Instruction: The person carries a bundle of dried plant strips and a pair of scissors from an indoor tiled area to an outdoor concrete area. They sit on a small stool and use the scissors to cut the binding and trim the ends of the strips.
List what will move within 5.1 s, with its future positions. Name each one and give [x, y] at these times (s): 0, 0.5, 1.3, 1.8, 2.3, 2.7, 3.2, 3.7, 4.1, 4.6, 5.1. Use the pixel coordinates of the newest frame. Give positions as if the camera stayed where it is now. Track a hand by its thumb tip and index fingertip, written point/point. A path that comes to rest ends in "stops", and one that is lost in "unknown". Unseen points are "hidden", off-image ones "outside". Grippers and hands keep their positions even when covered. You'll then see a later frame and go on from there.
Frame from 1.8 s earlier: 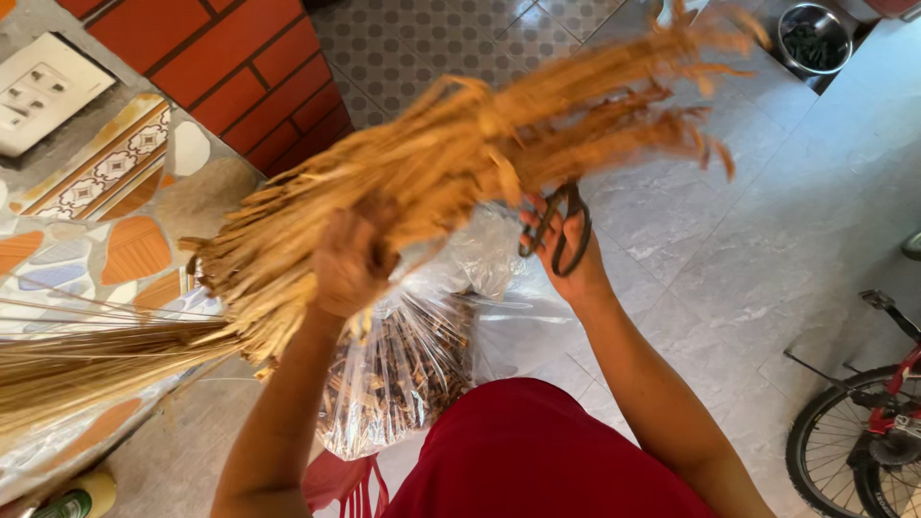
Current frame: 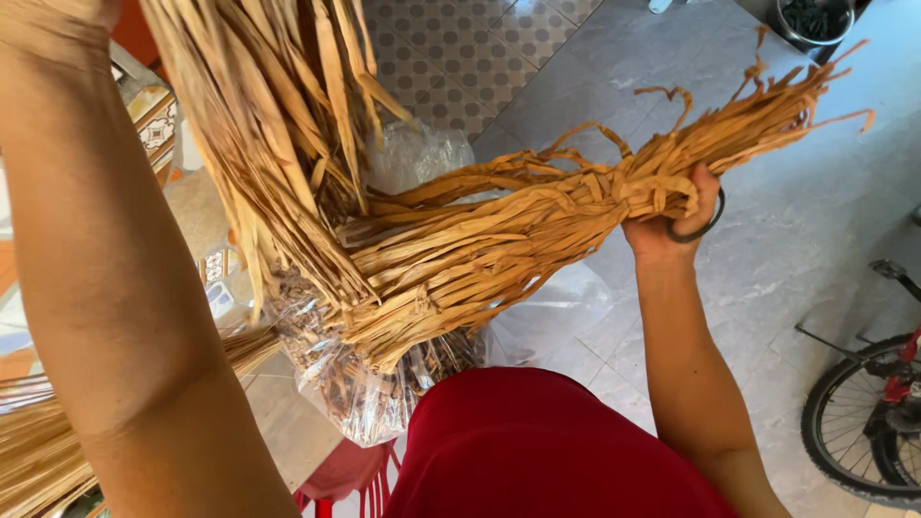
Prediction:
thick tied bundle of dried plant strips: hidden hidden [802, 206] [672, 246] [540, 269] [507, 291] [689, 297] [793, 265] [819, 199] [861, 71] outside
tapered tied bundle of dried plant strips: [576, 216] [728, 246] outside outside [901, 209] [808, 151] [742, 264] [820, 249] [851, 184] [886, 63] outside
black metal scissors: [691, 206] [905, 257] outside outside outside outside outside outside outside outside outside
right hand: [705, 169]/[685, 140] outside outside outside outside outside [750, 264]/[765, 232] outside outside outside outside

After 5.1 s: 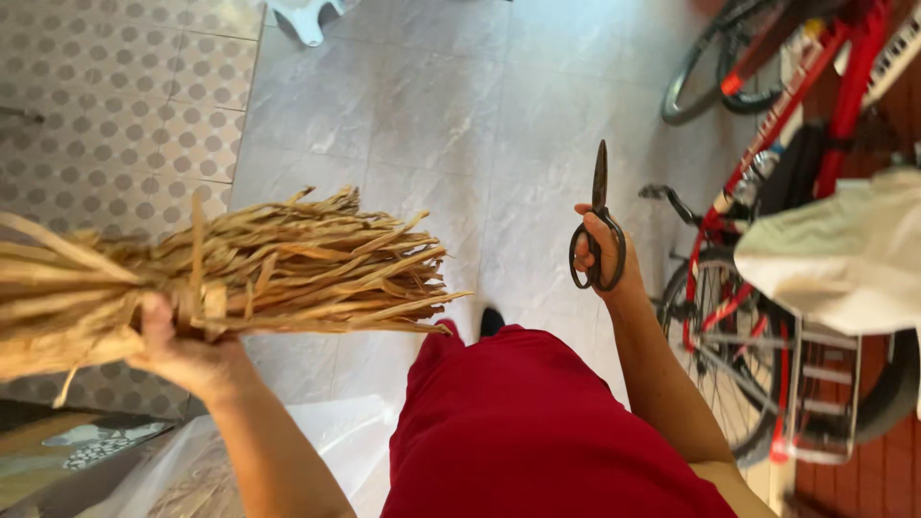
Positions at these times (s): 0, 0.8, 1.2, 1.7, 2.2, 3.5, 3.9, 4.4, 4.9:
thick tied bundle of dried plant strips: [187, 299] [11, 37] outside outside outside outside outside outside outside
tapered tied bundle of dried plant strips: [216, 252] [31, 7] outside outside outside outside outside outside outside
black metal scissors: [599, 223] outside outside outside outside outside outside outside outside
small pale plastic stool with cartoon print: [304, 16] [304, 16] [304, 16] [304, 16] [304, 16] [304, 7] outside outside outside
left hand: [157, 311]/[114, 293] [30, 30]/outside outside outside outside outside outside outside outside
right hand: [589, 216]/[577, 209] outside/[362, 1] outside outside outside outside outside outside outside

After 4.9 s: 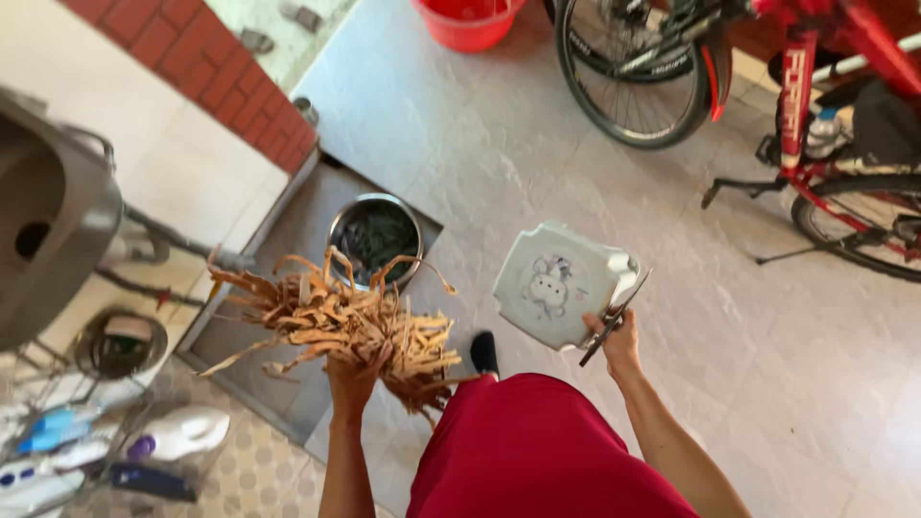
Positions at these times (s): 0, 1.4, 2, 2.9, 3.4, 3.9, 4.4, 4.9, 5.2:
thick tied bundle of dried plant strips: [353, 331] [359, 151] [266, 50] outside outside outside outside outside outside
tapered tied bundle of dried plant strips: [353, 305] [328, 12] outside outside outside outside outside outside outside
black metal scissors: [613, 319] outside outside outside outside outside outside outside outside
small pale plastic stool with cartoon print: [561, 286] outside outside outside outside outside outside outside outside
left hand: [387, 342]/[371, 348] [360, 41]/[348, 37] outside outside outside outside outside outside outside
right hand: [581, 308]/[607, 302] outside outside outside outside outside outside outside outside

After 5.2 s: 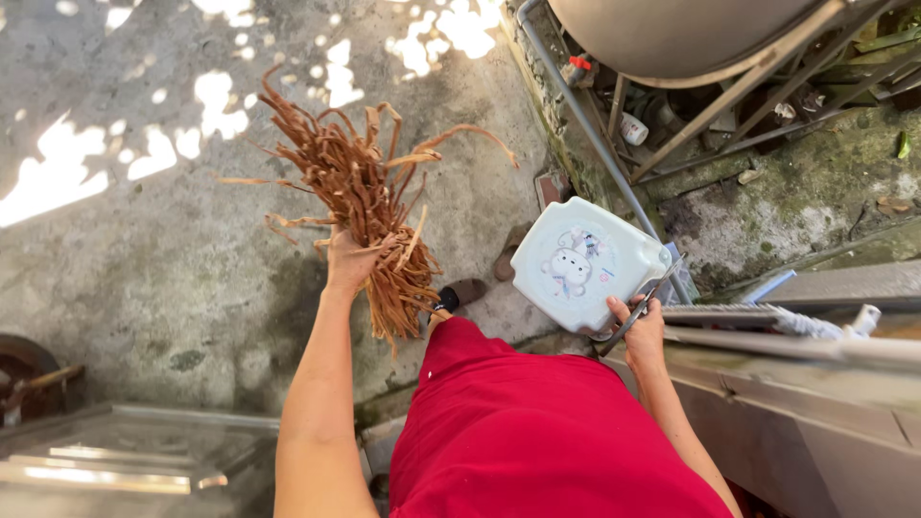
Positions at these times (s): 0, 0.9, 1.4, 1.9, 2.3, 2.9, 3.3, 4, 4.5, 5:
thick tied bundle of dried plant strips: [367, 216] [432, 128] [433, 145] [391, 124] [383, 140] [428, 159] [436, 161] stops
tapered tied bundle of dried plant strips: [363, 187] [449, 54] [467, 86] [420, 76] [413, 84] [470, 117] [446, 148] stops
black metal scissors: [636, 311] [587, 236] [575, 281] [514, 299] [471, 291] [466, 284] [455, 289] [390, 293] [420, 304] [526, 252]
small pale plastic stool with cartoon print: [584, 266] [563, 194] [571, 236] [514, 257] [475, 257] [459, 261] [448, 274] [379, 294] [401, 284] [401, 284]
brown perforated slipper: [509, 255] [509, 255] [509, 255] [509, 255] [509, 255] [509, 255] [509, 255] [509, 255] [509, 255] [527, 245]
left hand: [391, 240]/[374, 227] [437, 112]/[435, 97] [450, 128]/[449, 114] [394, 119]/[387, 99] [404, 114]/[406, 91] [331, 216]/[354, 235] [284, 237]/[282, 247] [498, 210]/[502, 210] [514, 201]/[518, 199] [516, 188]/[520, 188]
right hand: [612, 298]/[634, 299] [566, 216]/[586, 229] [566, 255]/[582, 276] [506, 276]/[520, 295] [468, 267]/[479, 289] [456, 265]/[475, 284] [443, 279]/[463, 292] [381, 299]/[390, 292] [411, 301]/[413, 294] [520, 246]/[535, 253]

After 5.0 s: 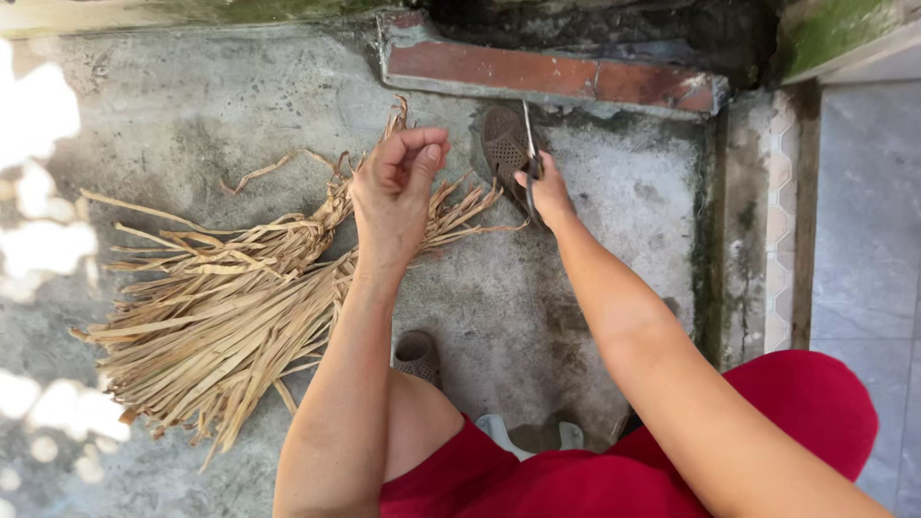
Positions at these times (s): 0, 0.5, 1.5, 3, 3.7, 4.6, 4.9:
thick tied bundle of dried plant strips: [281, 317] [281, 317] [278, 326] [535, 429] [491, 454] [566, 500] [558, 477]
black metal scissors: [532, 168] [623, 168] [502, 377] [622, 334] [655, 382] [658, 392] [656, 375]
brown perforated slipper: [509, 158] [587, 153] [789, 194] stops
left hand: [433, 152]/[438, 139] [413, 155]/[418, 146] [338, 288]/[325, 262] [484, 313]/[478, 248] [484, 334]/[494, 276] [520, 370]/[532, 355] [545, 383]/[519, 344]
right hand: [517, 176]/[538, 150] [601, 167]/[622, 157] [491, 387]/[491, 363] [557, 346]/[598, 319] [581, 378]/[615, 369] [589, 404]/[625, 347] [587, 383]/[632, 336]

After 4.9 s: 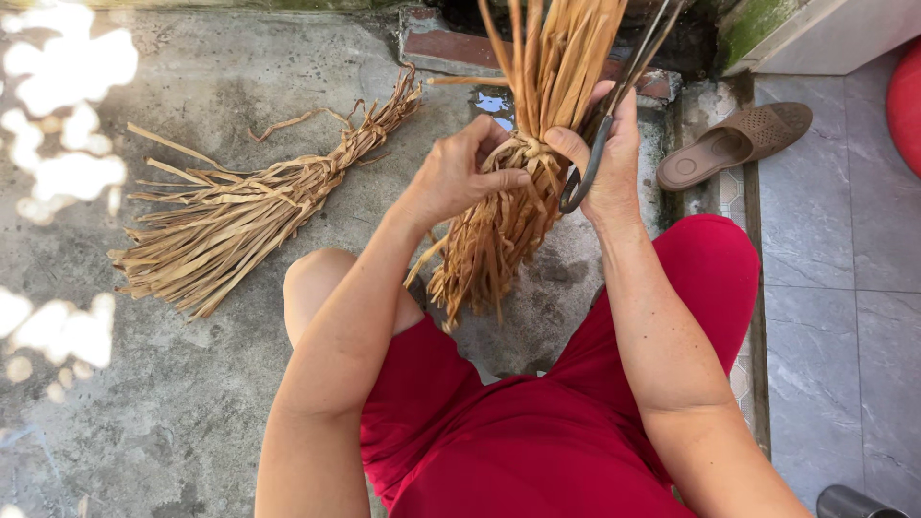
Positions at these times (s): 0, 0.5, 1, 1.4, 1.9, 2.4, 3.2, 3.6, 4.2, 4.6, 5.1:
thick tied bundle of dried plant strips: [525, 161] [520, 156] [516, 151] [523, 152] [533, 138] [529, 139] [535, 141] [536, 144] [525, 149] stops
black metal scissors: [604, 122] [580, 132] [575, 133] [590, 125] [594, 119] [597, 119] [591, 126] [588, 134] [577, 140] stops
left hand: [522, 179]/[502, 154] [497, 144]/[493, 127] [489, 149]/[487, 130] [486, 165]/[472, 125] [548, 253]/[551, 211] [546, 338]/[548, 306] [530, 151]/[516, 140] [526, 146]/[516, 144] [513, 138]/[507, 144] [499, 131]/[485, 134] [479, 122]/[462, 126]
right hand: [552, 128]/[587, 98] [522, 148]/[572, 93] [528, 153]/[564, 87] [540, 141]/[573, 87] [546, 136]/[580, 84] [543, 135]/[576, 82] [535, 140]/[576, 88] [529, 141]/[575, 89] [526, 146]/[572, 91] [534, 139]/[583, 86] [535, 141]/[583, 90]

